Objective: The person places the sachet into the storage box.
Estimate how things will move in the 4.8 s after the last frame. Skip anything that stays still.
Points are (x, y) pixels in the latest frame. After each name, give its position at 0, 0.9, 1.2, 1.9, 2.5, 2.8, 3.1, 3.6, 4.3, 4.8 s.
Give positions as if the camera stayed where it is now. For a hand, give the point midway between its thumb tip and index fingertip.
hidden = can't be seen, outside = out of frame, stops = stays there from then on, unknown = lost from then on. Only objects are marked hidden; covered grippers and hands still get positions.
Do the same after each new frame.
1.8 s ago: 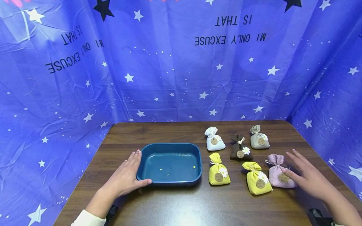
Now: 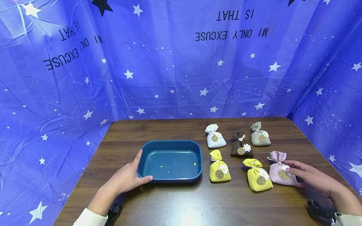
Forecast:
pink fabric sachet: (282, 170) hidden hidden (280, 164) (271, 151) (266, 146) (262, 142) (253, 140) (245, 136) (237, 134)

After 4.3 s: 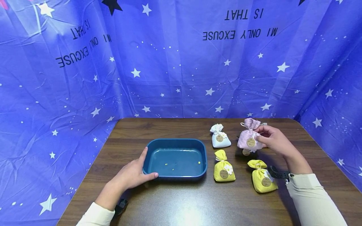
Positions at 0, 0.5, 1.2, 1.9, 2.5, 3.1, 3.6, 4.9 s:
pink fabric sachet: (251, 137) (242, 134) (230, 131) (215, 132) (204, 134) (195, 135) (188, 137) (172, 140)
right hand: (256, 136) (247, 134) (234, 131) (219, 131) (209, 133) (200, 134) (192, 135) (175, 137)

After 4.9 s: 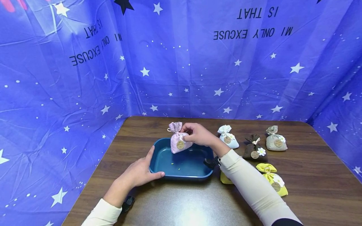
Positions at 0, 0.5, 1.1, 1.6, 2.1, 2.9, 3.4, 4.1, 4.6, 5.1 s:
pink fabric sachet: (179, 140) (172, 143) (167, 146) (164, 152) stops
right hand: (183, 137) (175, 141) (170, 144) (167, 148) (167, 146) (180, 142) (192, 139) (219, 137) (239, 140) (255, 147)

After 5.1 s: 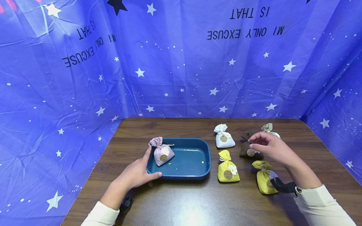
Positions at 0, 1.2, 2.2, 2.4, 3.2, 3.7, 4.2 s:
right hand: (251, 144) (276, 165) (275, 176) stops

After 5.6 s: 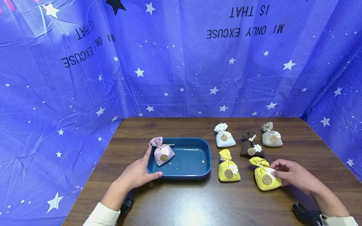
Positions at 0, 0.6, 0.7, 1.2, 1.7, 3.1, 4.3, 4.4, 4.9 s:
yellow fabric sachet: (266, 175) (263, 169) (262, 167) (255, 162) (249, 156) (234, 147) (219, 143) (218, 144) (212, 143)
right hand: (272, 173) (270, 167) (269, 165) (262, 160) (256, 155) (241, 145) (226, 141) (224, 141) (218, 140)

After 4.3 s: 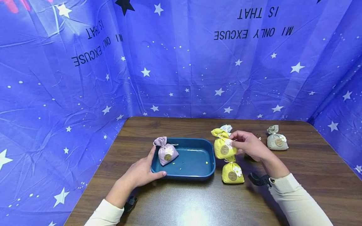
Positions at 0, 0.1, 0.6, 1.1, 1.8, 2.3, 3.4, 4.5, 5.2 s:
yellow fabric sachet: (223, 145) (222, 145) (216, 144) (211, 143) (203, 141) (196, 140) (181, 143) (182, 150) (182, 150)
right hand: (230, 143) (229, 143) (223, 142) (217, 141) (208, 138) (200, 136) (184, 140) (185, 142) (210, 138)

